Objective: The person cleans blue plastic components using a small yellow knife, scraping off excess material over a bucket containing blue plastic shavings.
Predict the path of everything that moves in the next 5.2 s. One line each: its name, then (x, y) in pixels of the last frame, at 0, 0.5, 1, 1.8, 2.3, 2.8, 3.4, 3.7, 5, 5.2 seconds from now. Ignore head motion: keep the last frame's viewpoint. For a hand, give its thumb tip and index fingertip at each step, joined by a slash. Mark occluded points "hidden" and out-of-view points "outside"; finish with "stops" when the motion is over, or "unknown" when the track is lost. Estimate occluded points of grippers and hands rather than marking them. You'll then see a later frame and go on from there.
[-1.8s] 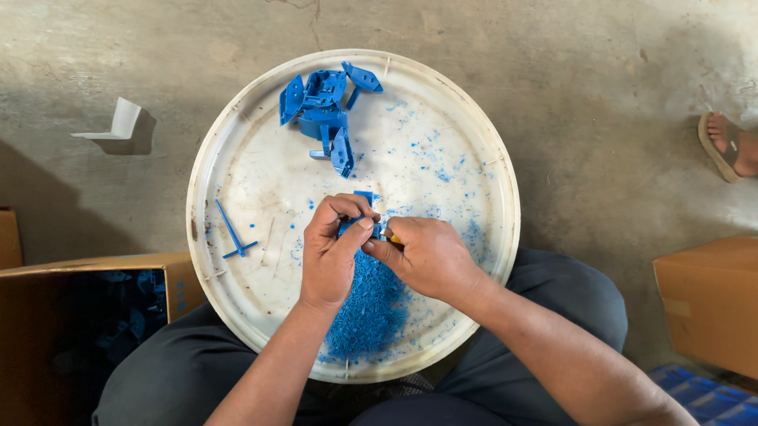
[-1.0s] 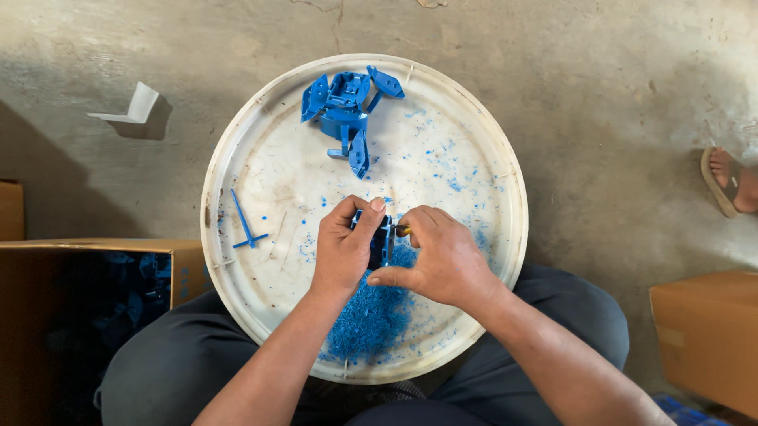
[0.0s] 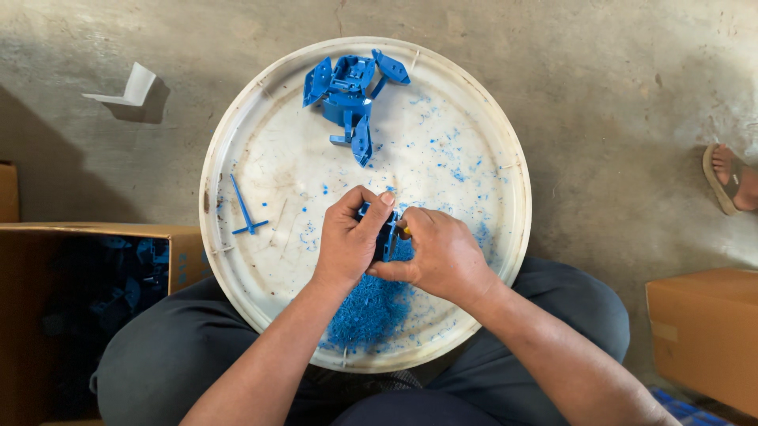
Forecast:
blue plastic component: (384, 234) (383, 230) (384, 230) (384, 230) (383, 228) (381, 227) (377, 213) (376, 214) (387, 231) (377, 223)
small yellow knife: (406, 231) (402, 238) (404, 234) (404, 235) (401, 244) (403, 249) (411, 228) (409, 231) (401, 222) (391, 244)
left hand: (390, 197)/(384, 218) (388, 194)/(384, 216) (389, 194)/(384, 216) (388, 192)/(384, 215) (385, 189)/(383, 212) (378, 184)/(376, 210) (352, 192)/(356, 197) (352, 192)/(356, 198) (386, 196)/(382, 209) (373, 184)/(372, 199)
right hand: (375, 276)/(408, 235) (373, 270)/(407, 243) (372, 269)/(409, 239) (370, 270)/(409, 241) (368, 273)/(410, 250) (371, 267)/(414, 255) (376, 241)/(413, 237) (377, 237)/(410, 240) (405, 217)/(417, 222) (396, 235)/(410, 239)

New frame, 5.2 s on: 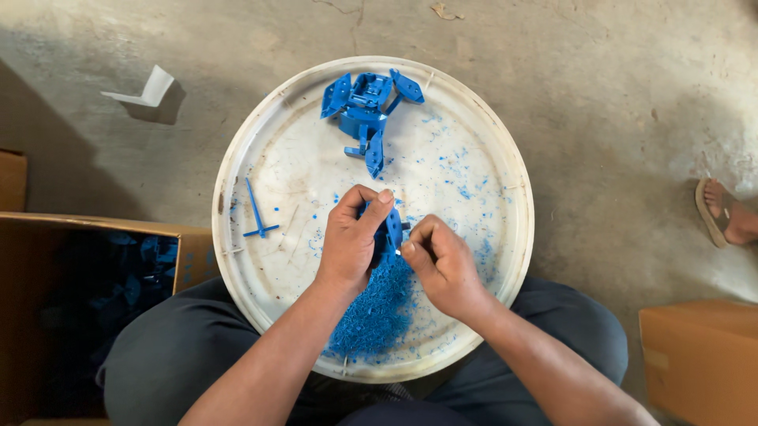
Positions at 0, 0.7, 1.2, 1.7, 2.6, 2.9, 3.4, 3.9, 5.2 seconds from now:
small yellow knife: (399, 252) (415, 237) (416, 237) (416, 236) (419, 235) (418, 235) (414, 241) (420, 241) (418, 247)
left hand: (387, 193)/(384, 208) (381, 188)/(379, 208) (385, 188)/(378, 211) (384, 186)/(378, 211) (378, 187)/(375, 213) (380, 188)/(374, 216) (386, 188)/(373, 218) (388, 189)/(377, 218) (400, 195)/(388, 217)
right hand: (405, 244)/(418, 249) (386, 258)/(410, 237) (387, 256)/(414, 241) (387, 254)/(414, 241) (390, 256)/(417, 238) (391, 254)/(416, 234) (395, 252)/(414, 240) (387, 272)/(415, 241) (383, 275)/(418, 251)

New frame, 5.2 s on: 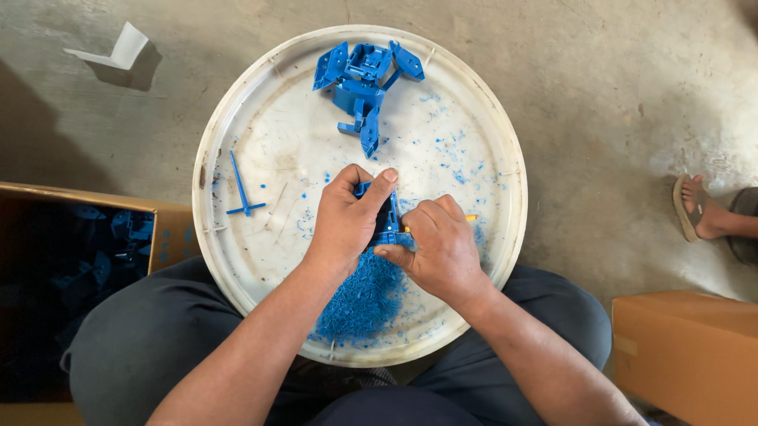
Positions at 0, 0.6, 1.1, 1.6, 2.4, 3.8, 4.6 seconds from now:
blue plastic component: (386, 220) (386, 202) (380, 230) (381, 236) (380, 237) (378, 231) (380, 230)
small yellow knife: (409, 228) (424, 217) (411, 224) (406, 230) (401, 231) (401, 236) (400, 244)
left hand: (392, 174)/(379, 197) (389, 175)/(382, 181) (382, 178)/(379, 182) (392, 189)/(384, 185) (393, 186)/(385, 185) (387, 183)/(379, 183) (388, 180)/(379, 184)
right hand: (372, 257)/(408, 233) (400, 223)/(404, 215) (379, 260)/(398, 218) (367, 277)/(403, 236) (366, 276)/(403, 236) (364, 266)/(402, 246) (364, 264)/(404, 251)

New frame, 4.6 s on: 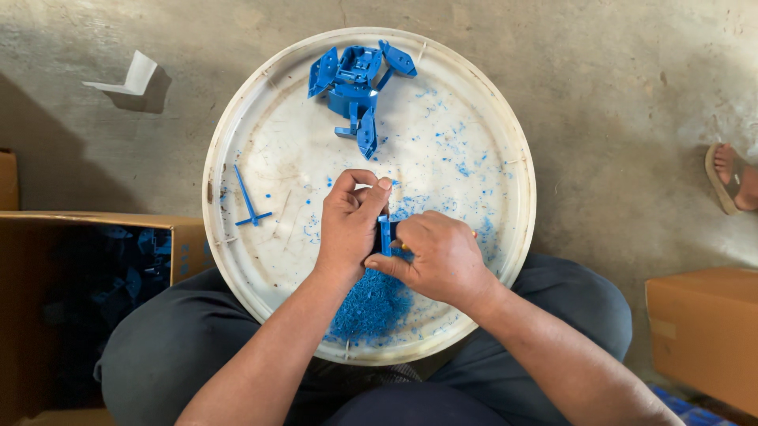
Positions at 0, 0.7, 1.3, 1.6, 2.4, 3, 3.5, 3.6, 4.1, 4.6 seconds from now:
blue plastic component: (384, 233) (384, 231) (384, 206) (386, 214) stops
small yellow knife: (404, 246) (403, 252) (415, 200) (410, 197) (420, 201) (415, 209) (418, 204) (416, 198) (413, 204) (412, 206)
left hand: (388, 183)/(379, 187) (386, 181)/(378, 183) (370, 168)/(376, 196) (380, 175)/(376, 200) (370, 168)/(370, 200) (373, 172)/(376, 201) (377, 175)/(371, 201) (374, 177)/(368, 203) (375, 176)/(375, 200) (378, 175)/(377, 200)
right hand: (369, 268)/(409, 252) (368, 267)/(413, 259) (397, 203)/(403, 213) (419, 197)/(403, 196) (412, 208)/(406, 196) (384, 243)/(405, 197) (383, 246)/(409, 200) (382, 247)/(410, 199) (375, 254)/(408, 204) (374, 257)/(410, 208)

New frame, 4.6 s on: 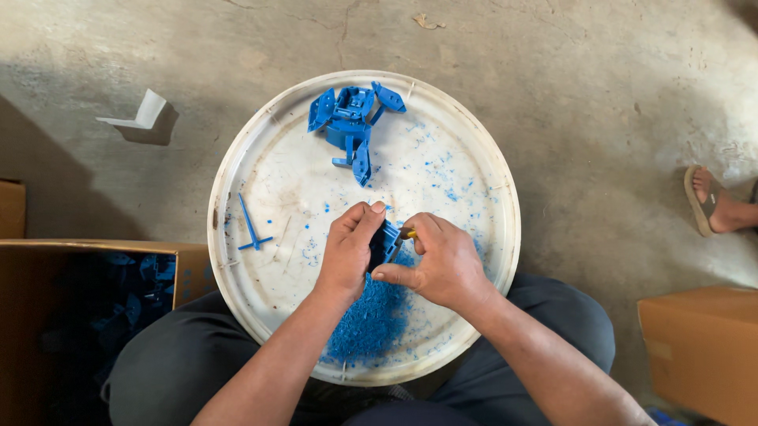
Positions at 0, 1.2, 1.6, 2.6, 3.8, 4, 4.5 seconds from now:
blue plastic component: (384, 241) (389, 243) (389, 242) (394, 242) (383, 222) stops
small yellow knife: (410, 233) (413, 234) (413, 235) (409, 243) (413, 237) (414, 240) (410, 249)
left hand: (378, 205)/(377, 228) (385, 205)/(381, 235) (387, 206)/(383, 234) (392, 208)/(385, 236) (385, 227)/(381, 229) (390, 228)/(386, 230) (393, 216)/(386, 222)
right hand: (375, 282)/(408, 235) (375, 287)/(416, 240) (375, 285)/(418, 243) (372, 280)/(419, 252) (381, 255)/(415, 248) (384, 251)/(420, 251) (391, 248)/(416, 257)

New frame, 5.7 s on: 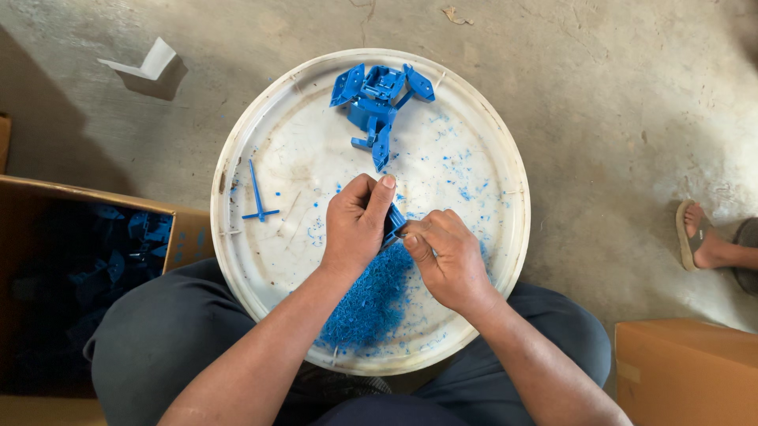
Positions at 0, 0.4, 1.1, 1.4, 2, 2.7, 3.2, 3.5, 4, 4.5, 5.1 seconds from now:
small yellow knife: (406, 235) (414, 233) (426, 225) (420, 228) (413, 230) (412, 233) (412, 232) (412, 237) (409, 243) (408, 247) (414, 240)
left hand: (390, 179)/(379, 212) (390, 181)/(380, 213) (400, 187)/(393, 207) (404, 191)/(394, 214) (407, 190)/(394, 214) (405, 190)/(390, 215) (404, 187)/(389, 214) (406, 187)/(390, 213) (401, 185)/(388, 211) stops
right hand: (405, 235)/(403, 233) (401, 239)/(408, 221) (401, 247)/(415, 217) (384, 272)/(414, 226) (377, 280)/(414, 234) (377, 265)/(414, 234) (379, 268)/(417, 242) (375, 262)/(415, 242) (376, 259)/(411, 251) (377, 258)/(411, 252) (378, 262)/(413, 242)

